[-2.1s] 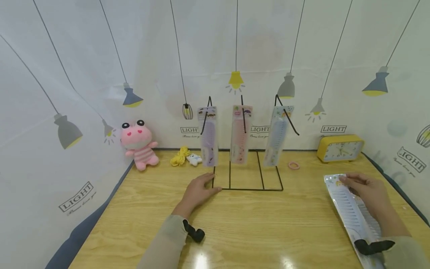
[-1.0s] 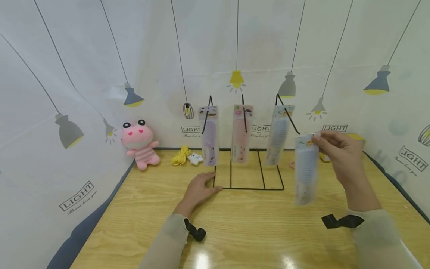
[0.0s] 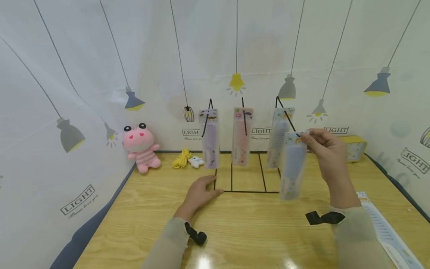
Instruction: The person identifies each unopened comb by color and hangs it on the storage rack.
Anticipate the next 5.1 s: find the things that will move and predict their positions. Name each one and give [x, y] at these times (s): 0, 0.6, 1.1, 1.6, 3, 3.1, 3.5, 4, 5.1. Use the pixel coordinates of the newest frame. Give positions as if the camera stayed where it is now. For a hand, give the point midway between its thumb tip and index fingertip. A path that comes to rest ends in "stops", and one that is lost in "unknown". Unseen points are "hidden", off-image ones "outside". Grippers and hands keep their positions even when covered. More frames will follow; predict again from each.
blue comb in clear packaging: [293, 166] [289, 156] [282, 143] [280, 140] stops
blue comb in clear packaging: [383, 227] [383, 227] [383, 227] [383, 227] [383, 227] [383, 227] [383, 227] [383, 227] [375, 223]
right hand: [299, 136] [295, 129] [290, 119] [288, 114] [302, 124] [304, 127] [318, 144] [334, 167] [358, 196]

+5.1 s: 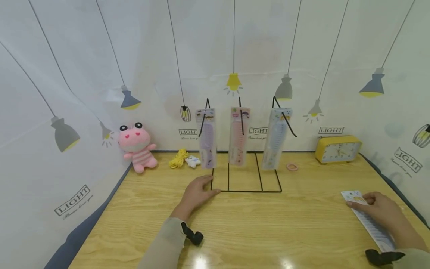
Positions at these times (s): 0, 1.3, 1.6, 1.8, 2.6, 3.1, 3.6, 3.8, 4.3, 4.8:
blue comb in clear packaging: [369, 221] [368, 219] [367, 216] [366, 213] [339, 184] hidden hidden hidden [286, 167] [283, 159]

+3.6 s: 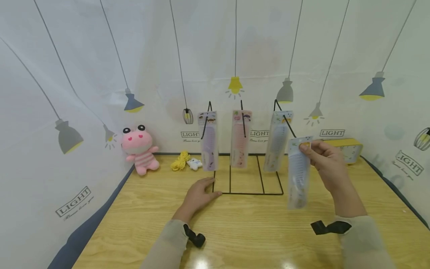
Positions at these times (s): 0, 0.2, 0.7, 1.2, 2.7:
blue comb in clear packaging: [299, 173] [297, 171] [289, 167] [288, 160] [281, 146]
right hand: [298, 149] [297, 148] [295, 147] [291, 142] [284, 129]

